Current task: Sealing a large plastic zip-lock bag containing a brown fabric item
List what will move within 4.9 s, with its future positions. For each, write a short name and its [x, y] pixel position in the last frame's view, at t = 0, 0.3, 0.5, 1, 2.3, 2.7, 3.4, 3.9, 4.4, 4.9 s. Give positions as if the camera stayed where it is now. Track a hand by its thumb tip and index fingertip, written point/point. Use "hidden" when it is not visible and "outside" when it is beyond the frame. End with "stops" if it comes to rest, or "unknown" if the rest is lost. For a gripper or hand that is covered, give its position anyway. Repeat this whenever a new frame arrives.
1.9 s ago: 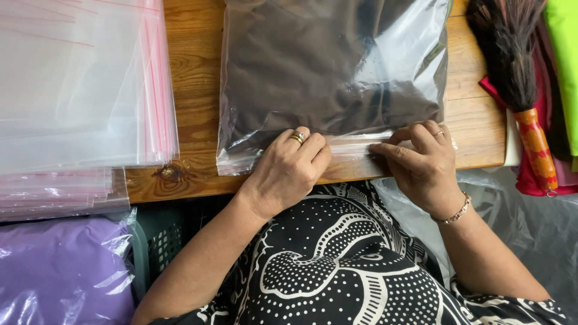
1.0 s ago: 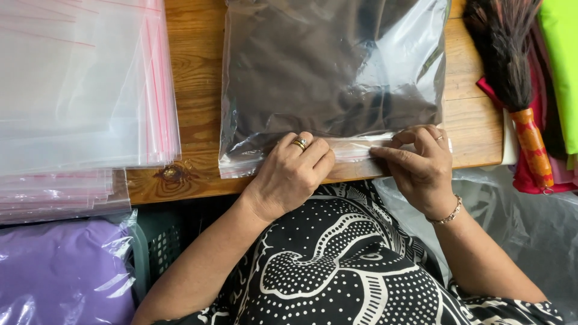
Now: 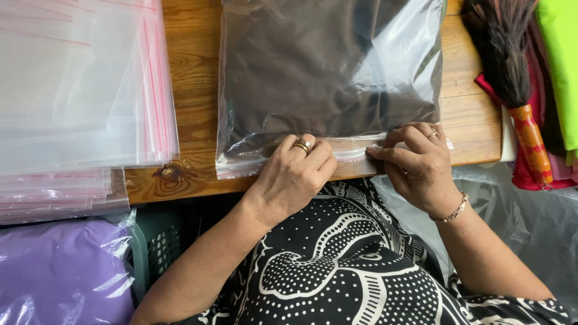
left hand: [327, 156]/[321, 164] [328, 156]/[321, 164] [329, 155]/[323, 163] [328, 157]/[323, 163] [321, 155]/[325, 161] [320, 155]/[325, 162] [324, 156]/[327, 165] [318, 158]/[326, 160] [317, 156]/[325, 158] [331, 160]/[334, 157]
right hand: [384, 152]/[373, 153] [376, 155]/[358, 149] [364, 160]/[345, 152] [362, 162]/[347, 160] [363, 159]/[352, 158] [364, 162]/[350, 156] [363, 166]/[349, 158] [357, 169]/[350, 157] [357, 168]/[350, 158] [355, 164]/[352, 161]

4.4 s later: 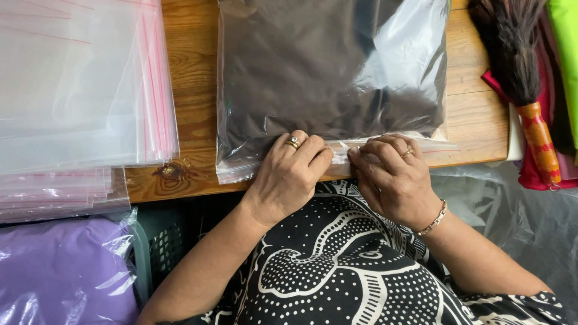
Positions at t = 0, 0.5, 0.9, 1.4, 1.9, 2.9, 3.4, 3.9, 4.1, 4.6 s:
clear zip-lock bag with brown fabric item: [331, 60] [331, 59] [332, 56] [333, 54] [333, 53] [335, 38] [323, 24] [323, 8] stops
left hand: [317, 155]/[326, 158] [332, 159]/[335, 156] [329, 163]/[334, 155] [326, 153]/[331, 159] [337, 159]/[336, 167] [326, 153]/[328, 165] [321, 135]/[325, 138] [299, 112]/[315, 118] [307, 109]/[312, 120] [321, 115]/[318, 116]
right hand: [358, 167]/[351, 157] [356, 164]/[353, 160] [382, 159]/[381, 153] [425, 154]/[427, 149] [361, 172]/[350, 161] [486, 82]/[482, 72] outside unknown

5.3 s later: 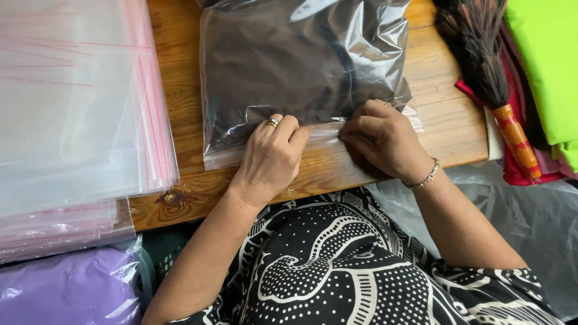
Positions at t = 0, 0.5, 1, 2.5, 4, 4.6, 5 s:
clear zip-lock bag with brown fabric item: [303, 36] [302, 38] [303, 38] [303, 48] [310, 51] [297, 36] [301, 26]
left hand: [296, 137]/[298, 143] [307, 137]/[305, 145] [303, 145]/[306, 146] [315, 157]/[314, 160] [299, 152]/[311, 165] [300, 131]/[308, 137] [300, 119]/[306, 128]
right hand: [343, 136]/[342, 131] [343, 137]/[344, 137] [343, 137]/[343, 137] [342, 149]/[344, 147] [420, 127]/[425, 127] [360, 19]/outside [353, 124]/[349, 103]

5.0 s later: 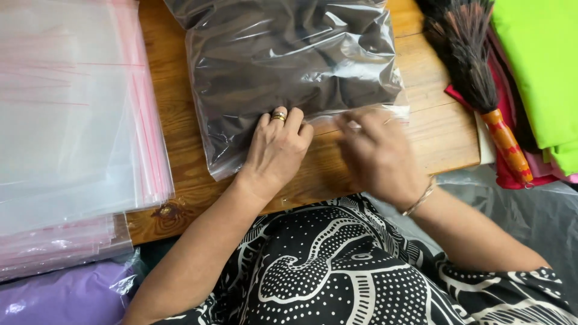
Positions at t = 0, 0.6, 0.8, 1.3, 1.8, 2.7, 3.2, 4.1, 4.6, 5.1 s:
clear zip-lock bag with brown fabric item: [289, 40] [291, 46] [292, 47] [293, 45] [294, 45] [297, 47] [299, 50] [292, 61] [291, 62] [303, 58]
left hand: [292, 129]/[298, 138] [298, 144]/[299, 143] [298, 145]/[298, 147] [300, 146]/[299, 147] [299, 144]/[301, 144] [225, 166]/[232, 169] [292, 180]/[294, 166] [299, 184]/[280, 160] [261, 189]/[244, 170] [235, 183]/[229, 178]
right hand: [342, 134]/[337, 114] [380, 153]/[393, 119] [386, 149]/[403, 116] [363, 158]/[362, 143] [321, 155]/[314, 148] [320, 155]/[315, 153] [320, 158]/[317, 151] [319, 158]/[316, 155] [318, 157]/[315, 153] [333, 145]/[332, 137]

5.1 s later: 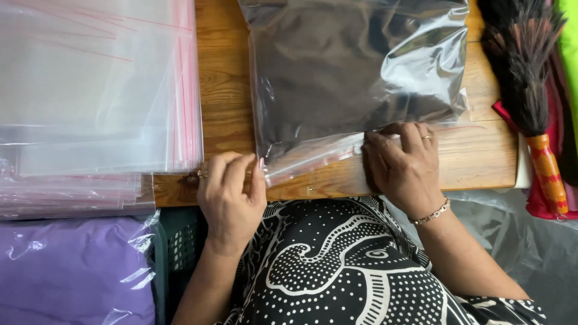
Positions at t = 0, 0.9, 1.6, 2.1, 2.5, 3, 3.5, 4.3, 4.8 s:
clear zip-lock bag with brown fabric item: [358, 49] [366, 61] [398, 57] [395, 55] [400, 56] [390, 58] [387, 60] [409, 74] [424, 61]
left hand: [263, 165]/[258, 159] [277, 174]/[260, 132] [294, 176]/[285, 158] [315, 168]/[298, 151] [308, 162]/[286, 130] [283, 161]/[257, 121] [276, 153]/[258, 130] [279, 173]/[279, 160] [286, 168]/[316, 154]
right hand: [368, 144]/[369, 135] [291, 197]/[287, 186] [347, 181]/[349, 166] [318, 174]/[320, 161] [326, 171]/[323, 168] [400, 165]/[396, 167] [490, 150]/[487, 166] outside outside

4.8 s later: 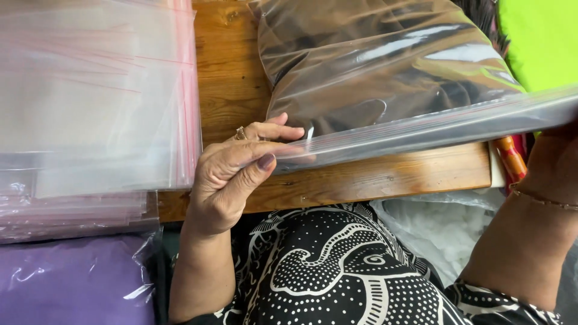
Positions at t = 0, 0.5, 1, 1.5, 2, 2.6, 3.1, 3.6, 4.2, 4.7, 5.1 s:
clear zip-lock bag with brown fabric item: [384, 74] [402, 79] [399, 80] [396, 81] [355, 110] [325, 100] [337, 95] [337, 91] [302, 114] [290, 123] [281, 115]
left hand: [272, 160]/[298, 149] [312, 220]/[309, 175] [306, 202]/[300, 198] [291, 201]/[278, 183] [282, 163]/[285, 142] [321, 160]/[293, 130] [309, 138]/[297, 96] [320, 137]/[307, 99] [349, 112]/[320, 57] [392, 74]/[368, 26] [390, 53]/[370, 5]
right hand: outside/[557, 85] outside/[561, 62] outside/[569, 57] outside [494, 128]/[461, 159] [428, 88]/[424, 73] [346, 103]/[355, 52] [386, 108]/[388, 76] [377, 79]/[410, 51] [401, 43]/[415, 69] [393, 48]/[401, 53]

